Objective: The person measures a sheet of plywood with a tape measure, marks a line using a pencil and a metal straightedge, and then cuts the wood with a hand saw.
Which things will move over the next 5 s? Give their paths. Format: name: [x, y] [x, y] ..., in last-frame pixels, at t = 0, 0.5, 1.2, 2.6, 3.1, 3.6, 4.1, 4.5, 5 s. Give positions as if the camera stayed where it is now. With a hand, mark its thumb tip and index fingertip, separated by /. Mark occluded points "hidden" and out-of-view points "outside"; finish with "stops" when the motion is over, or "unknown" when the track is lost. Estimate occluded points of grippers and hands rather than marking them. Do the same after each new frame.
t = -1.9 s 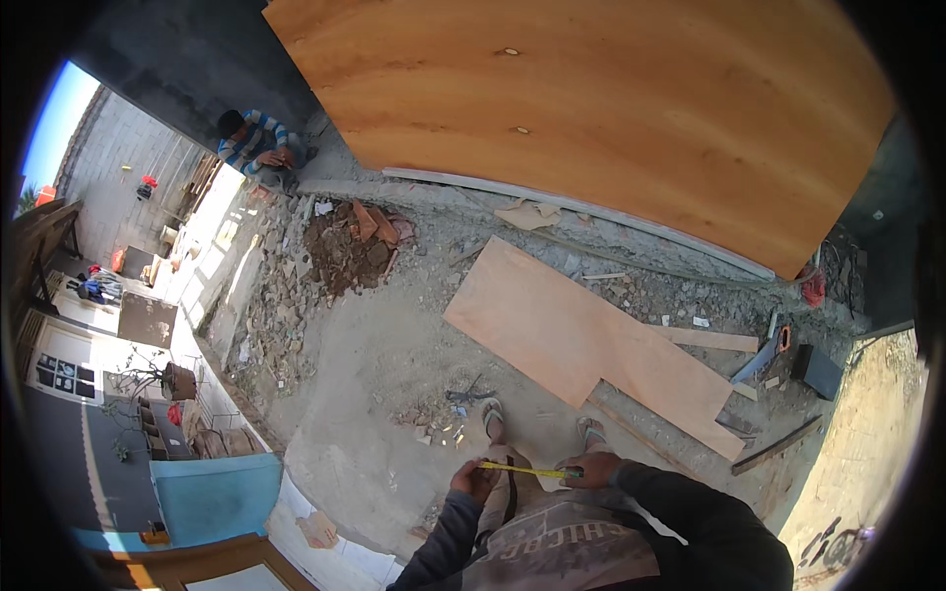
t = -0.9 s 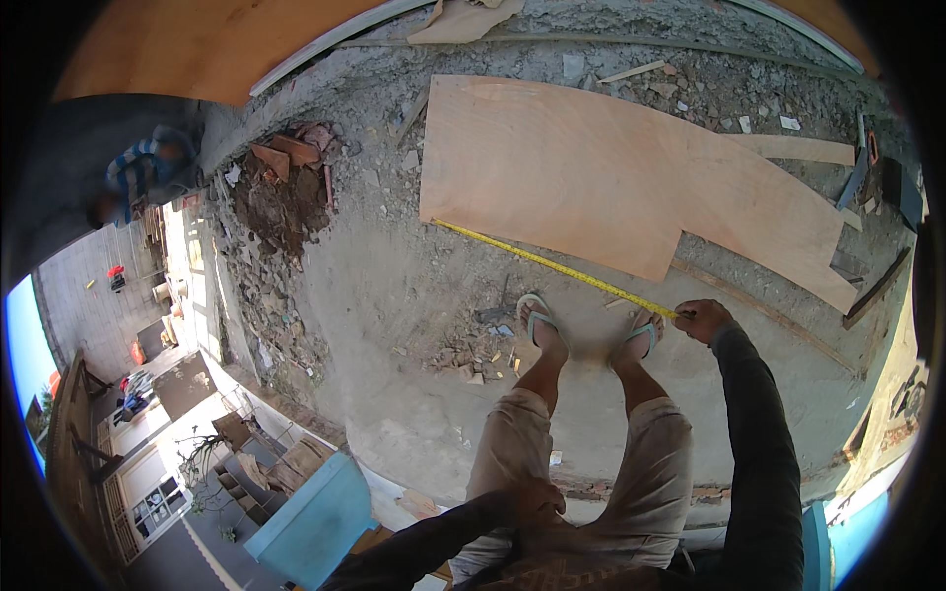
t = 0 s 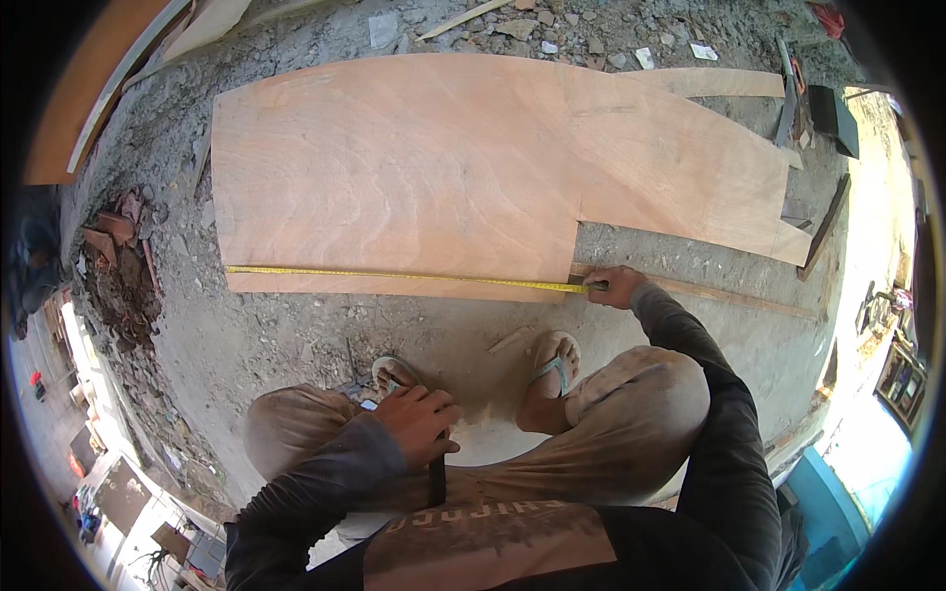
tape measure with yellow blade: [596, 287] [583, 284] [613, 264] [297, 248] [239, 224] [273, 240] [312, 259] [316, 249] [349, 234]
large notched pale plywood sheet: [495, 170] [495, 170] [463, 156] [483, 153] [526, 157] [572, 157] [592, 157] [605, 152] [675, 176]
left hand: [451, 447]/[461, 414] [443, 368]/[444, 339] [236, 201]/[231, 197] [241, 179]/[261, 178] [245, 208]/[249, 214] [258, 225]/[249, 224] [318, 227]/[324, 215] [350, 200]/[350, 207] [402, 183]/[408, 200]
right hand: [589, 298]/[586, 283] [580, 295]/[579, 280] [609, 276]/[606, 263] [485, 171]/[514, 190] [560, 216]/[559, 223] [720, 191]/[715, 200] [612, 264]/[605, 279] [577, 286]/[571, 286] [687, 289]/[679, 290]

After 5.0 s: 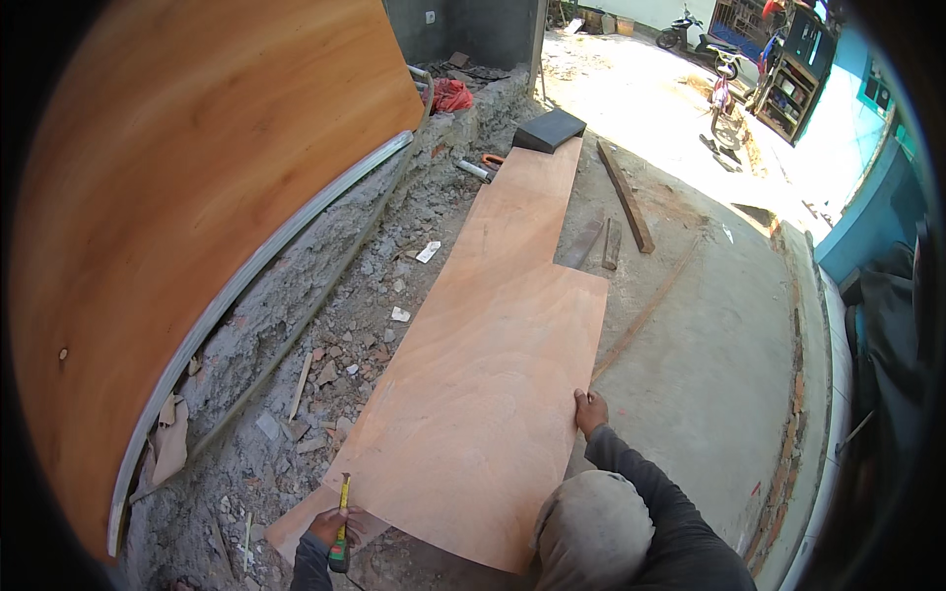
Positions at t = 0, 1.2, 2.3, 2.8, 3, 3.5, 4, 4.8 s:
tape measure with yellow blade: [340, 551] [504, 529] [405, 523] [389, 507] [402, 502] stops
large notched pale plywood sheet: [495, 347] [501, 402] stops
short dark pencil: hidden hidden hidden hidden hidden [560, 483] [489, 515] [482, 524]
left hand: [343, 508]/[359, 514] [548, 497]/[540, 511] [424, 520]/[413, 515] [400, 506]/[384, 501] [413, 505]/[395, 496] [405, 505]/[389, 493] [400, 497]/[389, 489] [395, 494]/[390, 488]
right hand: [576, 392]/[579, 396] [561, 452]/[563, 464] [546, 545]/[552, 554] [552, 543]/[554, 551] [584, 514]/[588, 512] [554, 484]/[551, 479] [480, 515]/[481, 512] [473, 524]/[476, 522]

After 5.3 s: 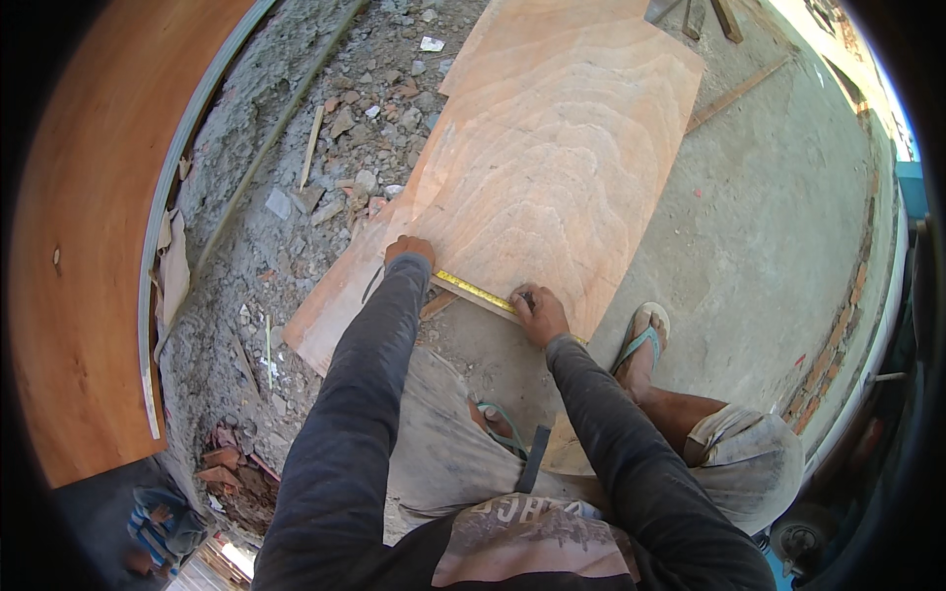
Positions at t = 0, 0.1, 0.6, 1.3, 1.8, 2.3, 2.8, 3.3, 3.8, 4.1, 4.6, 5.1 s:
tape measure with yellow blade: [427, 270] [428, 271] [429, 270] [410, 282] [432, 261] [489, 250] [514, 136] [527, 60] [536, 63] [526, 67] stops
large notched pale plywood sheet: [559, 133] [559, 133] [559, 133] [565, 124] [585, 156] [558, 127] stops
short dark pencil: [526, 298] [526, 299] [525, 295] hidden hidden hidden hidden [691, 154] [701, 147] [693, 104] [645, 83] [645, 84]
left hand: [424, 256]/[421, 254] [424, 256]/[422, 254] [429, 263]/[419, 253] [434, 278]/[427, 277] [449, 259]/[447, 259] [532, 223]/[532, 230] [555, 118]/[546, 130] [555, 53]/[543, 55] [551, 57]/[538, 57] [548, 56]/[535, 55] stops
right hand: [516, 298]/[518, 297] [517, 300]/[519, 298] [517, 296]/[520, 295] [626, 246]/[632, 251] [621, 324]/[639, 323] [741, 176]/[736, 189] [699, 158]/[695, 160] [686, 141]/[683, 147] [697, 134]/[696, 140] [689, 96]/[683, 97] [641, 77]/[638, 84] [641, 77]/[639, 81]

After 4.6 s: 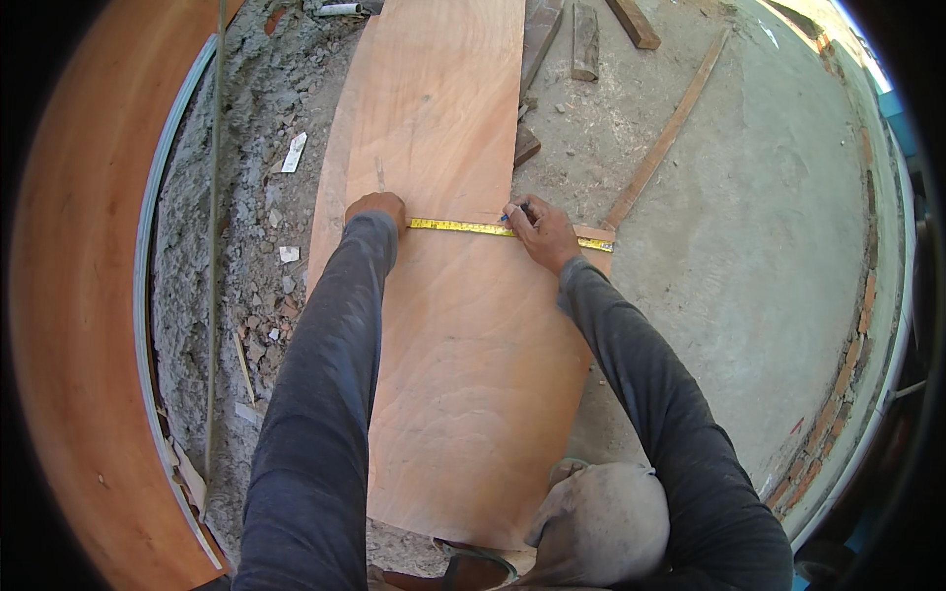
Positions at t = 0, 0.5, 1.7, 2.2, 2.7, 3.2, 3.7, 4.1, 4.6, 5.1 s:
tape measure with yellow blade: [399, 223] [400, 224] [489, 366] [375, 395] [342, 403] [315, 410] [315, 410] hidden hidden hidden
large notched pale plywood sheet: [466, 259] [466, 259] [466, 259] [466, 259] [466, 259] [464, 335] [458, 346] [395, 334] [364, 419] [343, 460]
short dark pencil: [520, 213] [519, 218] [608, 265] [646, 363] hidden hidden hidden hidden hidden hidden
left hand: [395, 221]/[392, 218] [398, 221]/[394, 217] [501, 371]/[486, 352] [356, 394]/[337, 385] [305, 419]/[287, 413] [372, 512]/[372, 513] [378, 502]/[391, 502] [289, 469]/[296, 469] [336, 504]/[316, 515] [364, 477]/[318, 466]
right hand: [510, 210]/[515, 215] [509, 213]/[512, 214] [604, 261]/[602, 234] [634, 360]/[629, 335] [590, 367]/[587, 365] [567, 312]/[576, 296] [563, 267]/[575, 223] [528, 304]/[549, 246] [461, 454]/[470, 436] [261, 361]/[257, 345]

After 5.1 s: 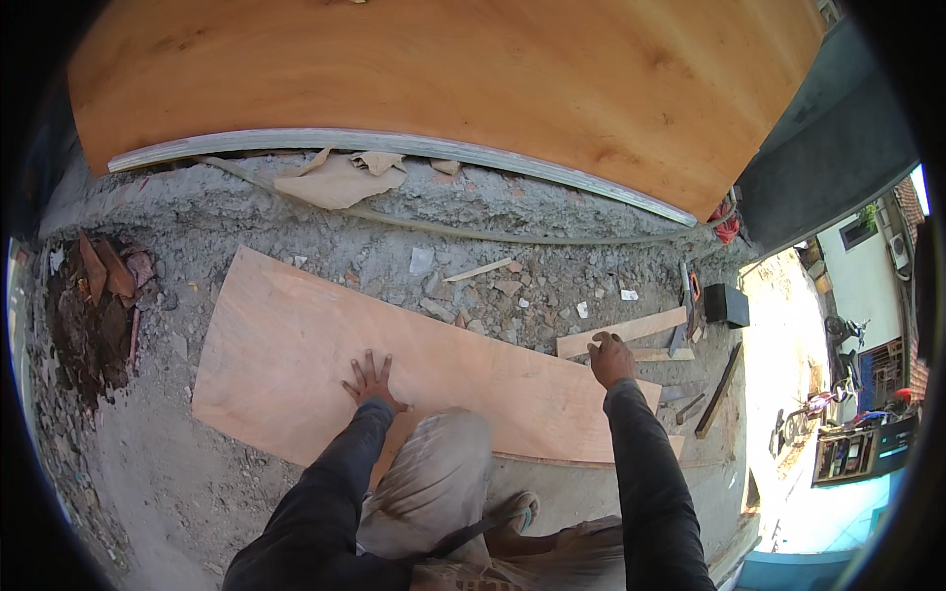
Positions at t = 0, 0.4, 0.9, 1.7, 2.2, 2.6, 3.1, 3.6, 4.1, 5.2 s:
long silver metal straightedge: [421, 146] [416, 142] [410, 139] [355, 397] [349, 419] [359, 439] [355, 444] [393, 470] [398, 460] [362, 448]
left hand: [410, 412]/[386, 357] [412, 411]/[392, 354] [413, 414]/[391, 355] [251, 438]/[238, 454] [240, 402]/[219, 410] [258, 382]/[234, 390] [265, 383]/[237, 388] [251, 380]/[235, 393] [244, 374]/[230, 389] [261, 381]/[235, 390]
right hand: [590, 347]/[595, 340] [551, 192]/[552, 165] [544, 175]/[542, 149] [510, 450]/[504, 426] [507, 471]/[495, 446] [517, 486]/[507, 462] [527, 484]/[516, 457] [524, 484]/[520, 462] [527, 472]/[521, 453] [515, 474]/[506, 452]

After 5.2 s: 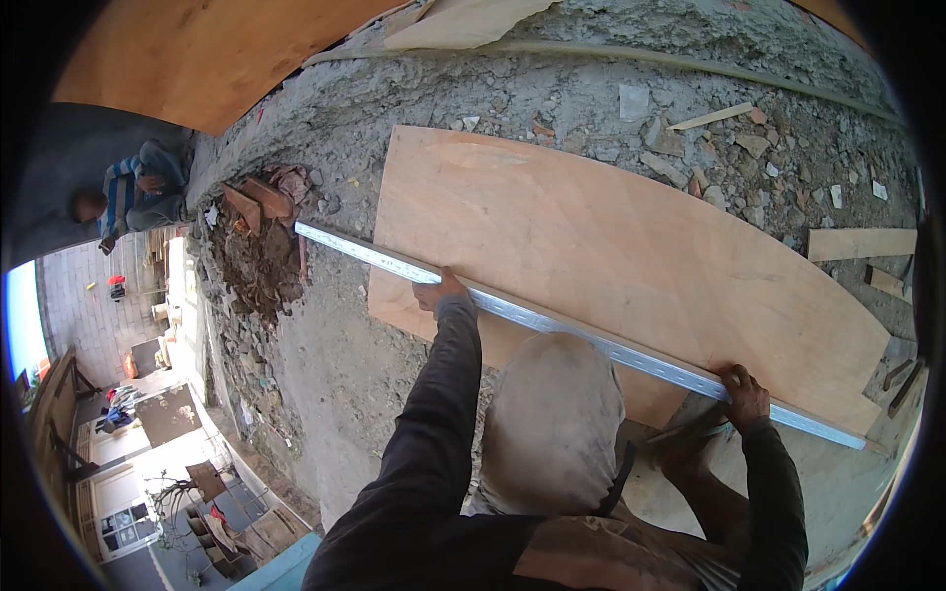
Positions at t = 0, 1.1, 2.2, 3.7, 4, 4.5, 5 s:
long silver metal straightedge: [569, 331] [575, 332] [586, 334] [622, 346] stops

